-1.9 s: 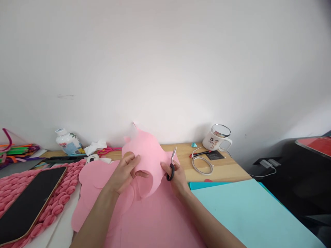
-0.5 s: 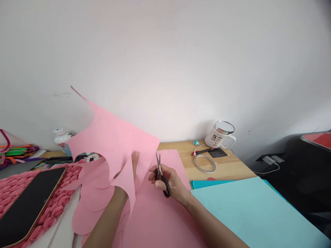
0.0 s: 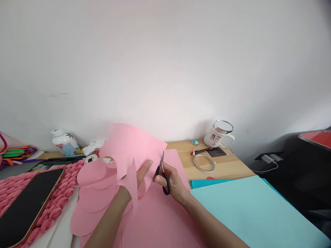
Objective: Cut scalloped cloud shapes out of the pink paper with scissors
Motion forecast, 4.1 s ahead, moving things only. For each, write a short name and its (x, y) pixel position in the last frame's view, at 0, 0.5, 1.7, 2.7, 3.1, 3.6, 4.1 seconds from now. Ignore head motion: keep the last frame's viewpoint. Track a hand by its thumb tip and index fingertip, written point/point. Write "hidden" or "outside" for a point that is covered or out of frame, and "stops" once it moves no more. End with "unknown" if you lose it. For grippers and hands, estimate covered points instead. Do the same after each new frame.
right hand: (155, 178)/(158, 178) (156, 172)/(160, 178) (157, 170)/(163, 175) (158, 171)/(161, 176) (158, 173)/(161, 177) (158, 173)/(161, 178) (156, 173)/(161, 173)

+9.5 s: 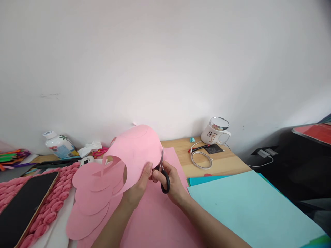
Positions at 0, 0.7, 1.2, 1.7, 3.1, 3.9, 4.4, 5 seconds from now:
left hand: (154, 162)/(156, 180) (152, 161)/(155, 178) (149, 161)/(148, 163) (146, 163)/(142, 158) (150, 161)/(148, 159) (150, 161)/(148, 160) (150, 161)/(146, 160) (150, 162)/(149, 159)
right hand: (151, 172)/(156, 174) (153, 171)/(156, 175) (153, 172)/(155, 172) (153, 173)/(156, 174) (151, 172)/(154, 165) (151, 174)/(156, 164) (149, 175)/(153, 165) (151, 173)/(154, 160)

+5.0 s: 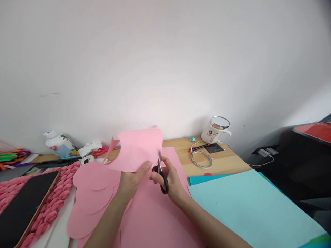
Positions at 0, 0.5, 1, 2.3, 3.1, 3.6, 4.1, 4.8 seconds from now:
left hand: (151, 162)/(149, 159) (149, 162)/(147, 151) (148, 162)/(146, 151) (151, 162)/(149, 152) (149, 163)/(149, 157) (146, 160)/(147, 152) stops
right hand: (151, 173)/(154, 160) (151, 173)/(155, 160) (151, 174)/(154, 160) (149, 175)/(155, 159) (149, 175)/(154, 160) (147, 177)/(153, 161) stops

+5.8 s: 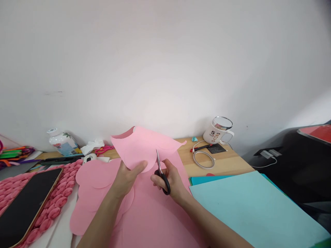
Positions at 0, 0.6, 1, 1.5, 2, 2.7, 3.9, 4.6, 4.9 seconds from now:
pink paper sheet with curved cutouts: (144, 147) (145, 148) (146, 148) (147, 148) (148, 148) (152, 148) stops
left hand: (147, 161)/(149, 153) (148, 161)/(149, 154) (149, 161)/(150, 154) (147, 161)/(148, 155) (146, 160)/(147, 154) (151, 160)/(152, 155) (153, 161)/(152, 157) (154, 161)/(155, 163) (155, 160)/(155, 158)
right hand: (151, 177)/(156, 165) (149, 180)/(155, 165) (148, 179)/(158, 171) (149, 178)/(160, 181) (149, 178)/(161, 187) (149, 180)/(152, 168) (151, 175)/(158, 175) stops

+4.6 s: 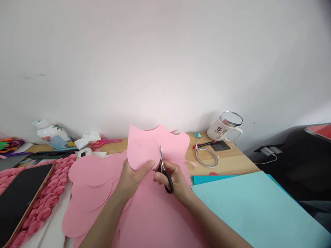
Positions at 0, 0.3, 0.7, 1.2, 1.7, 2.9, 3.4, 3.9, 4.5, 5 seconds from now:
left hand: (155, 161)/(155, 162) (156, 160)/(155, 157) (156, 161)/(155, 158) (151, 159)/(149, 155) (155, 162)/(154, 153) (150, 160)/(149, 154) (149, 158)/(147, 153) (155, 164)/(154, 164) (154, 165)/(149, 164) (152, 164)/(147, 164)

